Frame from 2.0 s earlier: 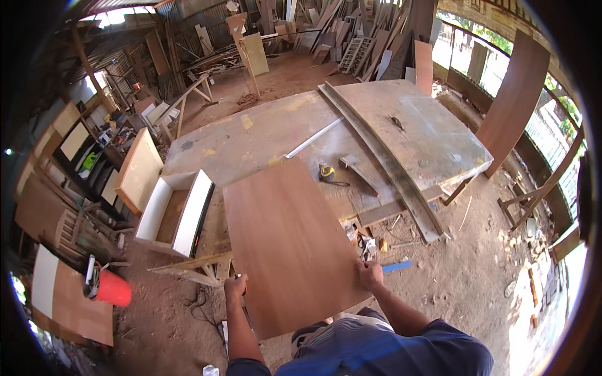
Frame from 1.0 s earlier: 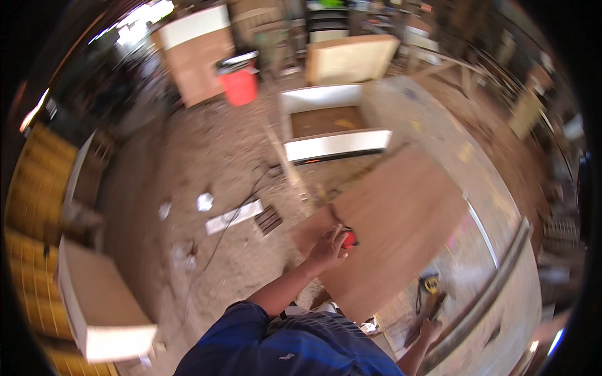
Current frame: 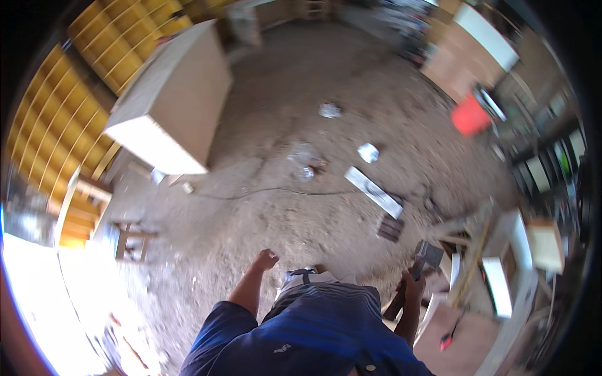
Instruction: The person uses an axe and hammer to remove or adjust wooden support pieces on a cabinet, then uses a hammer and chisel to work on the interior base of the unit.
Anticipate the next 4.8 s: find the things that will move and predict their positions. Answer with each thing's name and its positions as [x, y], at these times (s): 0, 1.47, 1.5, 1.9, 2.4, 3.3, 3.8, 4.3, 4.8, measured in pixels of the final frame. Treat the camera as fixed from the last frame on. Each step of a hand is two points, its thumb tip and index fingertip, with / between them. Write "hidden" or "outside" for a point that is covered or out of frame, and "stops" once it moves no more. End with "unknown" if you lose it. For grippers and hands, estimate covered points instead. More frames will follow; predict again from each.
wooden-handled hatchet: [414, 274] [212, 173] [207, 172] [166, 150] [132, 131] [150, 139] [181, 123] [205, 120] [243, 79]
long pale wooden plank: hidden [136, 81] [136, 81] [136, 81] [136, 81] [137, 74] [140, 78] [149, 71] [199, 32]
left hand: [279, 258]/[273, 254] [207, 269]/[209, 274] [202, 269]/[204, 273] [182, 238]/[185, 243] [136, 199]/[139, 202] [129, 101]/[131, 99] [135, 95]/[141, 93] [151, 86]/[151, 91] [175, 67]/[175, 63]
right hand: [405, 271]/[408, 271] [214, 185]/[219, 179] [210, 184]/[215, 178] [168, 159]/[172, 154] [132, 139]/[136, 136] [143, 148]/[148, 147] [173, 132]/[180, 131] [194, 125]/[203, 127] [233, 85]/[241, 86]

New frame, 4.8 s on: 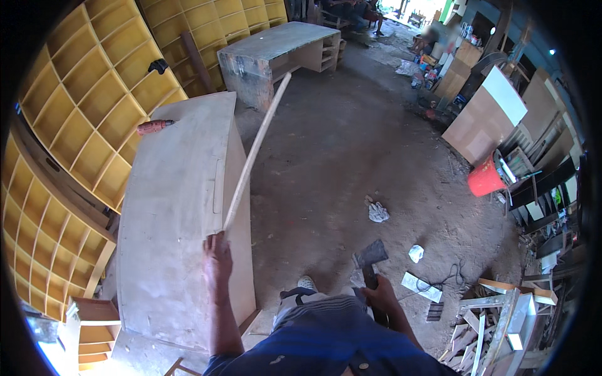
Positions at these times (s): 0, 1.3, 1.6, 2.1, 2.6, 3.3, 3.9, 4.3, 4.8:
wooden-handled hatchet: [371, 277] [305, 179] [282, 184] [277, 193] [275, 189] [241, 154] [251, 137] [249, 128] [258, 125]
long pale wooden plank: [252, 155] [230, 144] [227, 151] [229, 147] [218, 151] [230, 157] [224, 152] stops
left hand: [227, 244]/[222, 233] [221, 223]/[214, 212] [222, 215]/[207, 214] [218, 216]/[210, 199] [208, 225]/[198, 211] [216, 222]/[210, 204] [212, 226]/[204, 207] stops
right hand: [362, 291]/[368, 287] [307, 185]/[306, 182] [285, 190]/[284, 188] [281, 201]/[281, 198] [276, 196]/[276, 193] [239, 160]/[240, 153] [247, 141]/[247, 135] [245, 129]/[245, 122] [252, 128]/[251, 125]

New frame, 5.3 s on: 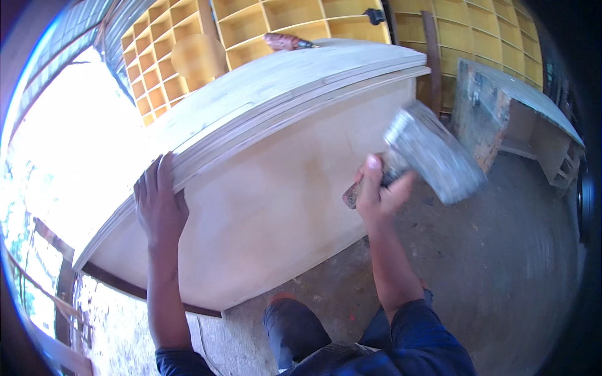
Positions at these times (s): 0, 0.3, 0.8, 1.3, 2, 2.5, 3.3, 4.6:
wooden-handled hatchet: [404, 164] [295, 165] [289, 192] [299, 163] [368, 122] [404, 128] [354, 284] [358, 285]
long pale wooden plank: [287, 115] [287, 116] [282, 120] [292, 112] [286, 108] [287, 105] [281, 81] [262, 82]
left hand: [171, 190]/[168, 154] [174, 192]/[170, 156] [171, 191]/[169, 155] [172, 190]/[168, 156] [169, 185]/[162, 155] [165, 183]/[158, 157] [161, 181]/[146, 162] [151, 184]/[135, 165]
right hand: [366, 161]/[374, 152] [291, 179]/[296, 158] [273, 185]/[283, 169] [297, 174]/[305, 167] [355, 134]/[369, 128] [388, 122]/[399, 118] [344, 276]/[348, 282] [348, 275]/[350, 282]

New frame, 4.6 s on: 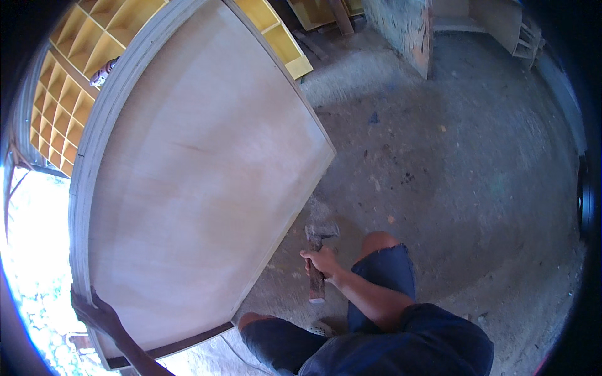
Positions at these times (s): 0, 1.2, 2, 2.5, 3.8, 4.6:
wooden-handled hatchet: [317, 258] [312, 269] [330, 273] [332, 273] [420, 355] [341, 373]
long pale wooden plank: [105, 132] [98, 157] [83, 251] [83, 276] [107, 227] [115, 239]
left hand: [88, 287]/[71, 284] [88, 288]/[72, 286] [87, 272]/[70, 275] [90, 270]/[70, 272] [111, 283]/[95, 278] [119, 282]/[101, 324]
right hand: [301, 252]/[306, 258] [297, 264]/[302, 271] [317, 268]/[321, 271] [319, 271]/[323, 273] [393, 360]/[406, 353] outside/[329, 364]

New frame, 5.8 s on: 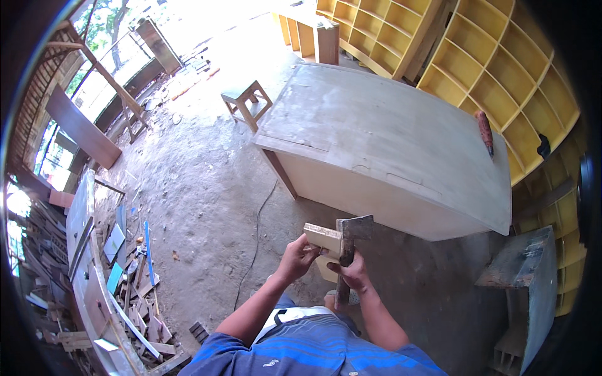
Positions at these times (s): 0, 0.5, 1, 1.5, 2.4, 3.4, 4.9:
wooden-handled hatchet: [347, 254] [323, 251] [239, 171] [237, 90] [290, 21] [359, 37] [316, 85]
long pale wooden plank: [325, 249] [310, 232] [245, 142] [245, 73] [299, 15] [356, 43] [350, 125]
left hand: [321, 250]/[321, 240] [143, 295]/[149, 290] [97, 182]/[106, 179] [144, 66]/[152, 71] [258, 7]/[263, 9] [371, 54]/[362, 59] [351, 125]/[341, 131]
right hand: [330, 263]/[338, 249] [303, 243]/[319, 234] [234, 156]/[248, 146] [234, 85]/[246, 78] [289, 18]/[302, 18] [354, 34]/[362, 37] [324, 76]/[321, 81]

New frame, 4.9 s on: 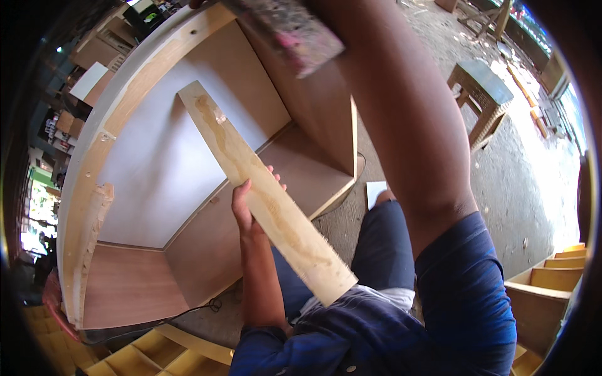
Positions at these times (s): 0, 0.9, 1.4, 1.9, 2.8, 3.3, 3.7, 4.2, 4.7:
wooden-handled hatchet: [277, 28] [336, 72] [425, 181] [389, 184] [387, 188] [386, 187] [388, 185] [387, 186] [388, 190]
long pale wooden plank: [263, 195] [294, 161] [286, 158] [281, 168] [279, 180] [269, 190] [262, 203] [262, 200] [299, 207]
left hand: [246, 181]/[262, 165] [260, 102]/[288, 93] [255, 100]/[277, 90] [254, 116]/[272, 104] [264, 149]/[281, 136] [250, 166]/[268, 154] [246, 184]/[263, 173] [249, 186]/[265, 175] [288, 189]/[301, 183]
right hand: outside/[205, 4] outside [417, 176]/[424, 169] [380, 184]/[384, 173] [377, 186]/[382, 178] [378, 185]/[382, 177] [378, 184]/[383, 176] [378, 185]/[383, 177] [380, 189]/[383, 182]

